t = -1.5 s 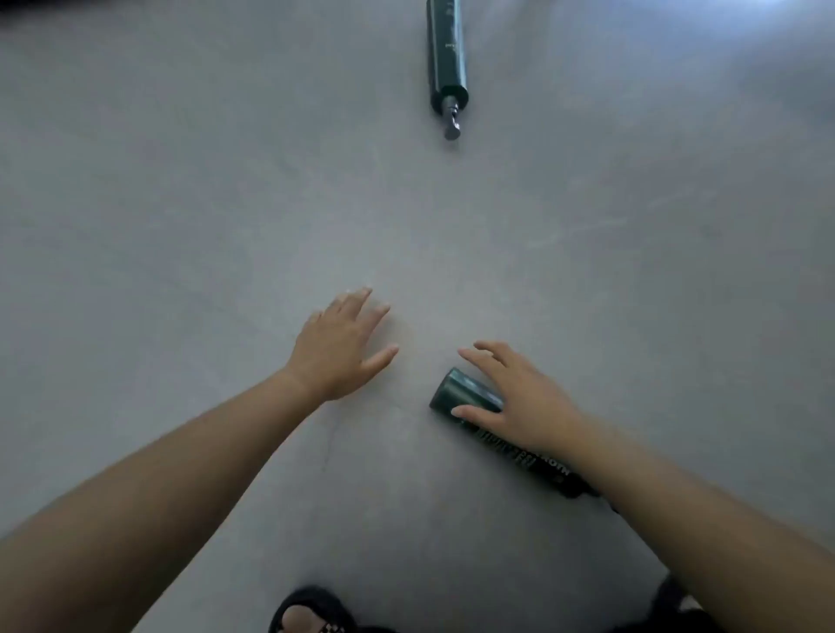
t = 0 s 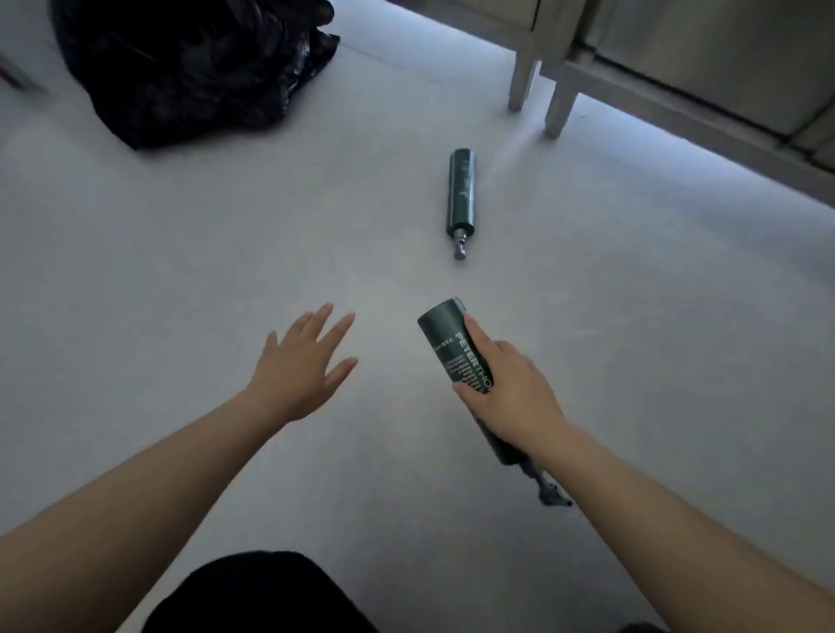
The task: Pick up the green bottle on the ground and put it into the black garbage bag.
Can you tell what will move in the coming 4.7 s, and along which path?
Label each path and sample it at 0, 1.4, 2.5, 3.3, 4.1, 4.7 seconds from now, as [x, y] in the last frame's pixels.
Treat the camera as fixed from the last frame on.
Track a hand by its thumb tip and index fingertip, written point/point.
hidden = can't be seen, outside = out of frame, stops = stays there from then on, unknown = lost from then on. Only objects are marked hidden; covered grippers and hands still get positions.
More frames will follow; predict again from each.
green pump bottle: [480, 385] hidden hidden [453, 141] [443, 240] [437, 236]
green pump bottle: [462, 196] [462, 196] [462, 196] [462, 196] [457, 191] [422, 192]

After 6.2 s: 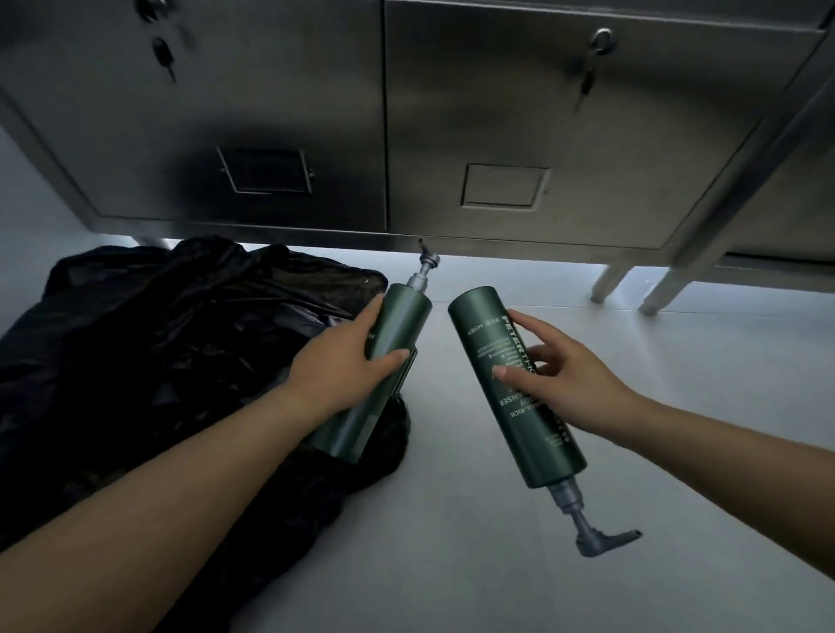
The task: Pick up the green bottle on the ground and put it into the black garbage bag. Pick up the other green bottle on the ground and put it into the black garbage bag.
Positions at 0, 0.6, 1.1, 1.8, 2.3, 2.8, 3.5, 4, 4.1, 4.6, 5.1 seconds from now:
green pump bottle: [519, 392] [353, 343] [342, 362] [277, 356] [252, 389] [252, 389] [252, 389] [252, 389] [252, 389] hidden hidden
green pump bottle: [374, 372] [213, 407] [159, 395] [183, 401] [179, 395] [206, 382] hidden hidden hidden hidden hidden
left hand: [405, 345]/[377, 280] [235, 372]/[192, 321] [183, 362]/[119, 322] [191, 411]/[163, 384] [171, 415]/[146, 389] [227, 384]/[204, 358] unknown
right hand: [494, 369]/[503, 304] [319, 327]/[328, 271] [307, 346]/[313, 292] [233, 339]/[251, 292] [231, 378]/[243, 329] [272, 370]/[274, 320] unknown

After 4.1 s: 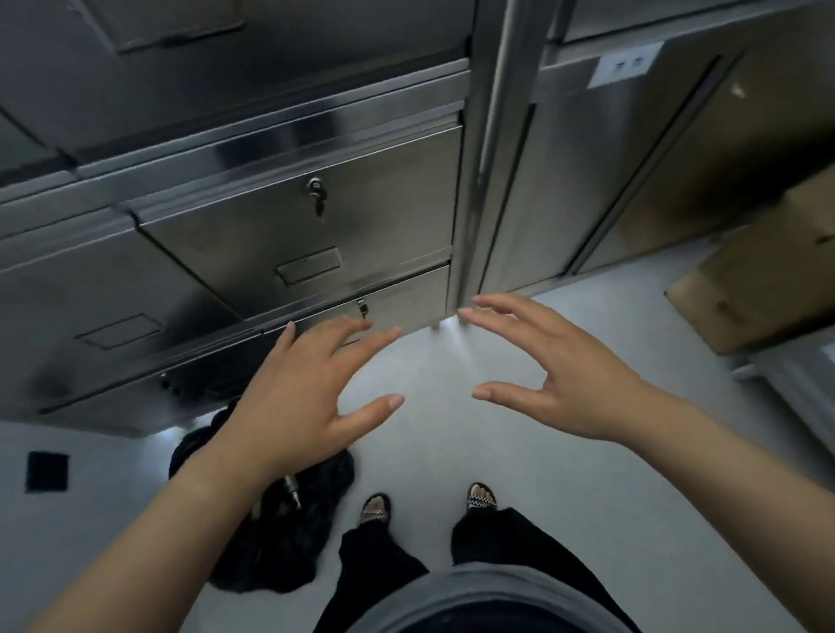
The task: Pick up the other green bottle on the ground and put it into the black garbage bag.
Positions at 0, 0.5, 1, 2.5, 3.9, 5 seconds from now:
left hand: [397, 392]/[399, 324] [521, 492]/[581, 441] outside unknown
right hand: [474, 388]/[457, 305] [602, 608]/[659, 513] outside unknown

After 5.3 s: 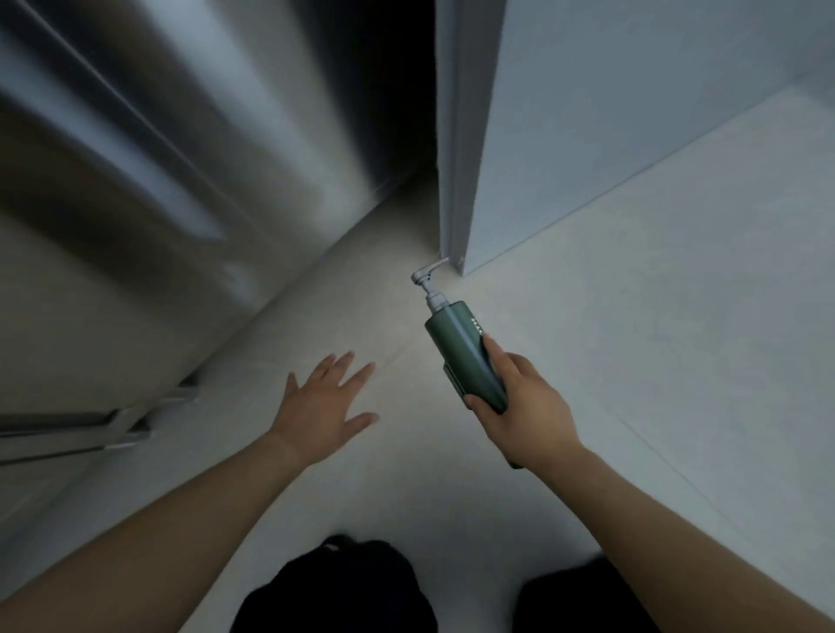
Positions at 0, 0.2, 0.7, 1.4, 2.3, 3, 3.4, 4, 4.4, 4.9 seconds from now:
green pump bottle: [478, 376] [634, 350] hidden hidden hidden hidden hidden hidden outside outside
left hand: [376, 410]/[368, 356] [408, 377]/[383, 276] unknown
right hand: [466, 393]/[487, 329] [615, 393]/[694, 225] unknown

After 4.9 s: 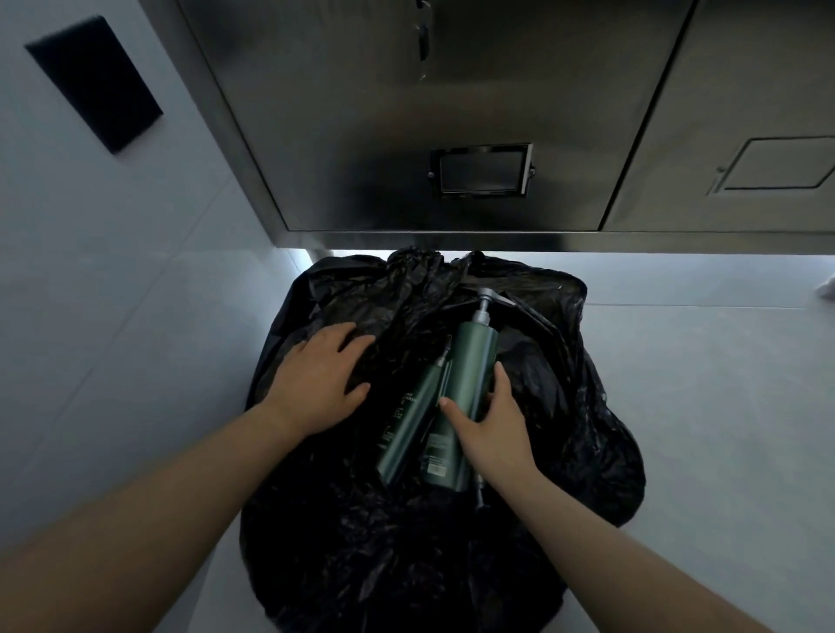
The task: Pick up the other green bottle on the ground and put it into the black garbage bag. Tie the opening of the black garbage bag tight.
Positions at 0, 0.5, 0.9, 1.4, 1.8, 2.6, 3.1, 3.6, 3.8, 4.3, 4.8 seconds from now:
green pump bottle: [461, 405] [432, 422] stops
black garbage bag: [437, 444] [437, 444] [437, 444] [437, 444] [436, 451] [451, 432] [467, 400] [444, 404] [444, 400] [432, 401] [432, 397]
left hand: [371, 382]/[371, 329] [369, 382]/[372, 328] [439, 383]/[441, 333] [507, 515]/[507, 489] [472, 484]/[474, 477] [454, 378]/[458, 356] [466, 341]/[463, 312] [466, 313]/[460, 297] [453, 324]/[458, 304] [412, 324]/[419, 299] [440, 315]/[447, 298]
right hand: [439, 396]/[500, 353] [487, 376]/[495, 329] [509, 463]/[493, 410] [581, 514]/[551, 462] [602, 521]/[582, 492] [568, 381]/[589, 360] [561, 330]/[562, 325] [469, 361]/[465, 350] [475, 337]/[473, 318] [464, 314]/[437, 306] [416, 371]/[430, 300]

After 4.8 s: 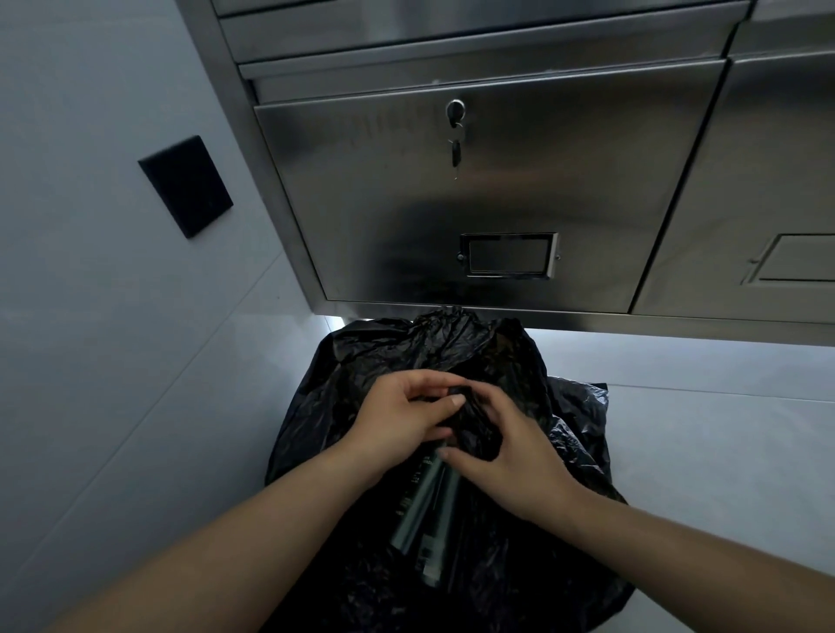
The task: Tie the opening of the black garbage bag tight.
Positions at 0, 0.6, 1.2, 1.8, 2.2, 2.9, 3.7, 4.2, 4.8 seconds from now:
black garbage bag: [450, 483] [447, 486] [440, 490] [441, 491] [449, 487] [454, 500] [450, 502] [469, 480] [429, 504]
left hand: [462, 397]/[469, 380] [439, 418]/[440, 416] [363, 428]/[361, 394] [314, 425]/[337, 410] [428, 469]/[445, 447] [435, 510]/[424, 478] [426, 524]/[437, 478] [426, 417]/[436, 375] [307, 475]/[370, 456]
right hand: [435, 454]/[453, 380] [459, 425]/[445, 400] [469, 400]/[456, 387] [478, 392]/[467, 378] [493, 387]/[482, 373] [509, 426]/[498, 411] [508, 421]/[497, 406] [494, 418]/[483, 392] [453, 420]/[443, 399]

